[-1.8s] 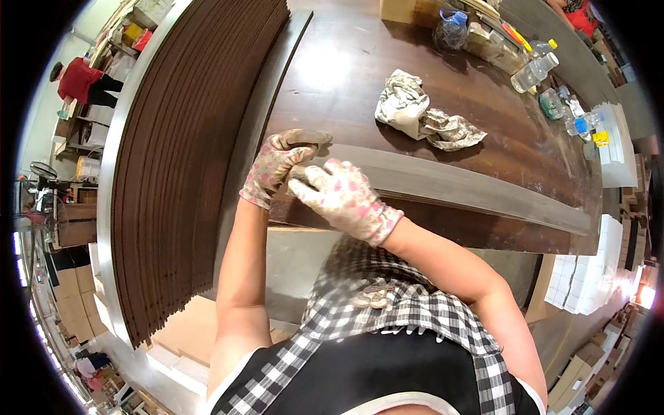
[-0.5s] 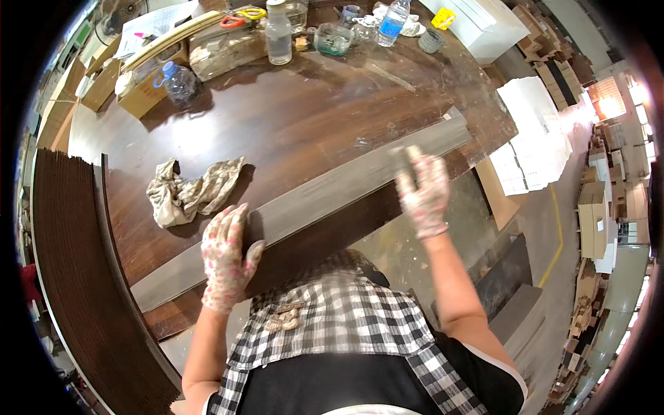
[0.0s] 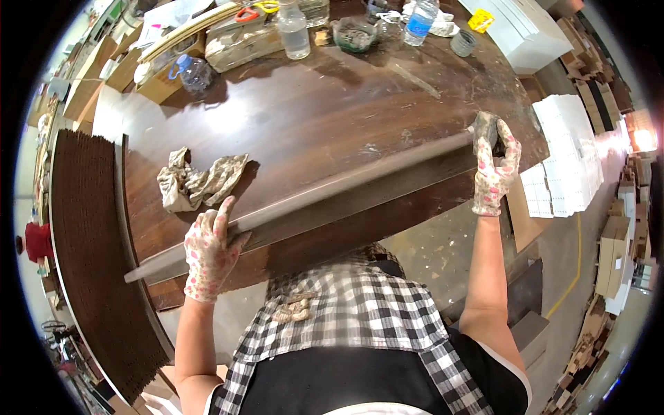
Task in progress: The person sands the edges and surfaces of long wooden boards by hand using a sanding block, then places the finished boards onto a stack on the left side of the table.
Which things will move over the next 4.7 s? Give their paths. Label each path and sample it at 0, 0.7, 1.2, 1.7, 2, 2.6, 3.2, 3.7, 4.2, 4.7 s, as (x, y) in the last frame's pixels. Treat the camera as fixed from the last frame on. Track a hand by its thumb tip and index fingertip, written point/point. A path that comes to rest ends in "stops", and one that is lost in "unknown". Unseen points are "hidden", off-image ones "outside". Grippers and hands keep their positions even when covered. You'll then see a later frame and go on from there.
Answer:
dark sanding block: (486, 132) (250, 212) (126, 267) (205, 244) (260, 216) (390, 152) (496, 121) (499, 145) (446, 166) (292, 231)
long gray wooden board: (316, 193) (287, 217) (305, 213) (309, 221) (307, 226) (350, 195) (380, 178) (372, 181) (342, 191) (291, 213)
left hand: (244, 240)/(234, 199) (261, 267)/(267, 255) (294, 274)/(299, 257) (285, 286)/(291, 272) (273, 281)/(278, 273) (321, 229)/(308, 179) (312, 232)/(298, 184) (311, 223)/(298, 184) (322, 227)/(308, 179) (159, 259)/(153, 247)
right hand: (481, 139)/(498, 124) (265, 222)/(246, 204) (124, 278)/(126, 262) (215, 253)/(199, 240) (268, 230)/(257, 210) (392, 160)/(389, 142) (497, 127)/(496, 114) (492, 153)/(506, 132) (434, 175)/(454, 152) (295, 242)/(287, 221)

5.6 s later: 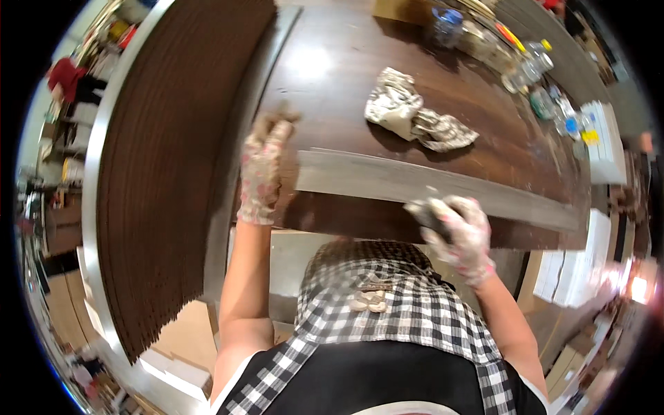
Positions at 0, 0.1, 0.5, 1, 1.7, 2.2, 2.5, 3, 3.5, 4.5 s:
dark sanding block: (426, 215) (368, 197) (516, 218) (577, 232) (587, 185) (546, 144) (539, 142) (537, 130) (492, 131) (331, 152)
long gray wooden board: (441, 188) (441, 188) (441, 188) (486, 204) (420, 146) (243, 145) (242, 151) (234, 160) (230, 164) (228, 137)
long gray wooden board: hidden hidden hidden hidden (435, 187) (435, 187) (435, 187) (435, 187) (435, 187) (446, 196)
left hand: (288, 119)/(292, 107) (284, 109)/(282, 82) (388, 145)/(394, 115) (458, 219)/(470, 170) (399, 208)/(379, 158) (256, 165)/(224, 153) (252, 160)/(221, 146) (248, 152)/(226, 135) (236, 149)/(218, 138) (400, 212)/(406, 204)
right hand: (429, 226)/(429, 200) (378, 214)/(373, 187) (509, 226)/(528, 207) (575, 231)/(583, 227) (587, 192)/(595, 179) (547, 152)/(553, 133) (539, 148)/(546, 130) (537, 136)/(536, 119) (517, 152)/(512, 130) (338, 163)/(326, 141)

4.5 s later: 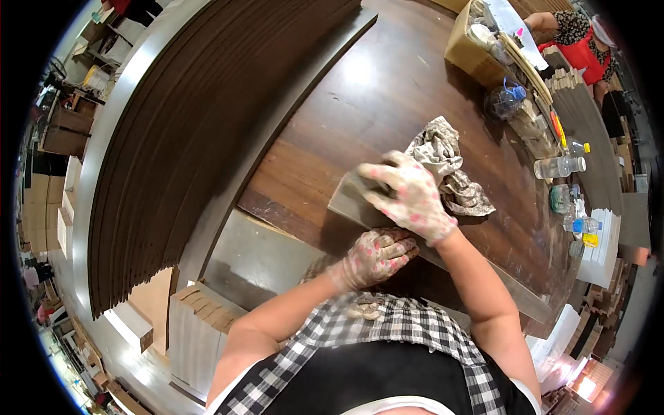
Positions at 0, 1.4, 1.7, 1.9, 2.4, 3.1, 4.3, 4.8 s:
dark sanding block: (366, 183) (488, 247) (472, 246) (526, 275) (521, 275) (551, 303) (499, 296) (444, 271)
long gray wooden board: (443, 252) (442, 253) (455, 260) (463, 268) (482, 279) (491, 281) (488, 273) (465, 256)
left hand: (402, 256)/(411, 252) (397, 255)/(408, 250) (433, 265)/(446, 239) (442, 273)/(456, 242) (480, 302)/(507, 262) (469, 283)/(496, 257) (472, 286)/(505, 262) (343, 176)/(361, 161)
right hand: (368, 194)/(366, 170) (478, 248)/(483, 245) (477, 255)/(485, 245) (525, 271)/(526, 273) (518, 281)/(522, 276) (550, 308)/(554, 302) (491, 303)/(512, 296) (450, 281)/(476, 270)

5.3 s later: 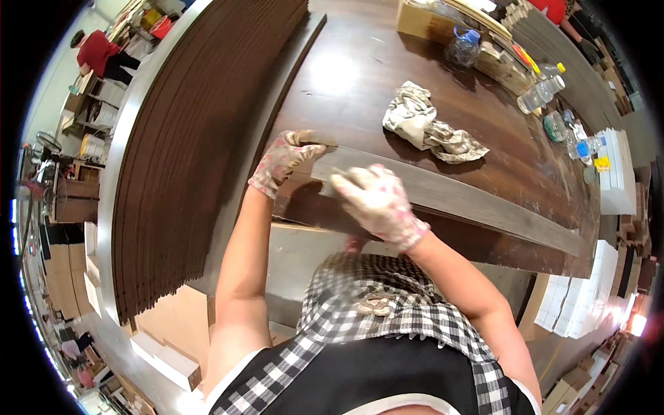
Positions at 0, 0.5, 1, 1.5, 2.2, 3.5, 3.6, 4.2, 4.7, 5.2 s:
dark sanding block: (337, 185) (476, 237) (508, 227) (587, 243) (553, 210) (423, 169) (482, 192) (562, 226) (581, 238) (577, 264)
long gray wooden board: (456, 199) (451, 196) (484, 212) (503, 220) (470, 211) (442, 214) (445, 214) (479, 224) (493, 222) (489, 217)
left hand: (327, 156)/(331, 145) (323, 150)/(327, 148) (446, 180)/(459, 153) (441, 223)/(467, 181) (449, 220)/(476, 202) (453, 243)/(463, 239) (455, 240)/(464, 237) (479, 234)/(495, 196) (470, 227)/(486, 190) (466, 222)/(479, 183)
right hand: (346, 202)/(335, 177) (472, 242)/(479, 222) (497, 235)/(517, 218) (584, 242)/(592, 239) (548, 222)/(562, 206) (430, 185)/(420, 164) (489, 206)/(483, 186) (560, 228)/(562, 221) (581, 239)/(582, 233) (574, 273)/(580, 261)

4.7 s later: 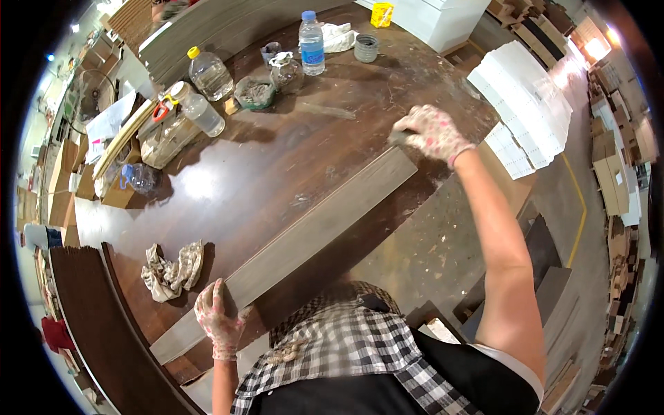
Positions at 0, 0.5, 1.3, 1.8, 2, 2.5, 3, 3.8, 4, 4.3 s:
dark sanding block: (402, 138) (430, 169) (292, 262) (209, 333) (172, 360) (198, 348) (253, 299) (437, 125) (387, 127) (329, 135)
long gray wooden board: (302, 239) (299, 235) (283, 253) (268, 258) (275, 250) (280, 253) (280, 253) (280, 253) (272, 263) (231, 282)
left hand: (247, 305)/(218, 280) (242, 305)/(213, 279) (250, 304)/(222, 276) (165, 338)/(163, 333) (166, 337)/(164, 332) (144, 331)/(149, 326) (154, 327)/(142, 315) (228, 318)/(195, 289) (244, 310)/(215, 278) (210, 338)/(175, 323)
right hand: (400, 141)/(398, 132) (437, 182)/(430, 161) (292, 273)/(291, 247) (221, 337)/(198, 330) (182, 360)/(170, 361) (211, 352)/(188, 347) (258, 304)/(245, 289) (425, 126)/(434, 112) (382, 127)/(388, 107) (333, 147)/(330, 111)

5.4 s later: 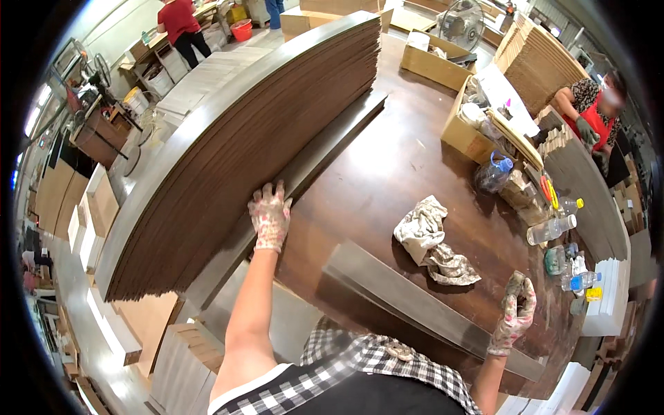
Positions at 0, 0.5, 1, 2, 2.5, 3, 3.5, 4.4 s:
dark sanding block: (517, 290) (453, 296) (349, 219) (399, 246) (375, 258) (384, 255) (388, 251) (448, 274)
long gray wooden board: (278, 195) (252, 235) (252, 235) (261, 218) (264, 213) (267, 210) (268, 209) (272, 215)
left hand: (289, 202)/(278, 182) (401, 308)/(407, 303) (389, 310)/(394, 306) (213, 291)/(194, 294) (224, 293)/(201, 289) (222, 293)/(198, 284) (218, 294)/(191, 286) (299, 189)/(307, 186)
right hand: (510, 298)/(524, 279) (451, 305)/(455, 284) (350, 226)/(348, 208) (399, 251)/(397, 231) (383, 267)/(377, 245) (387, 264)/(386, 245) (390, 262)/(389, 240) (448, 284)/(455, 264)

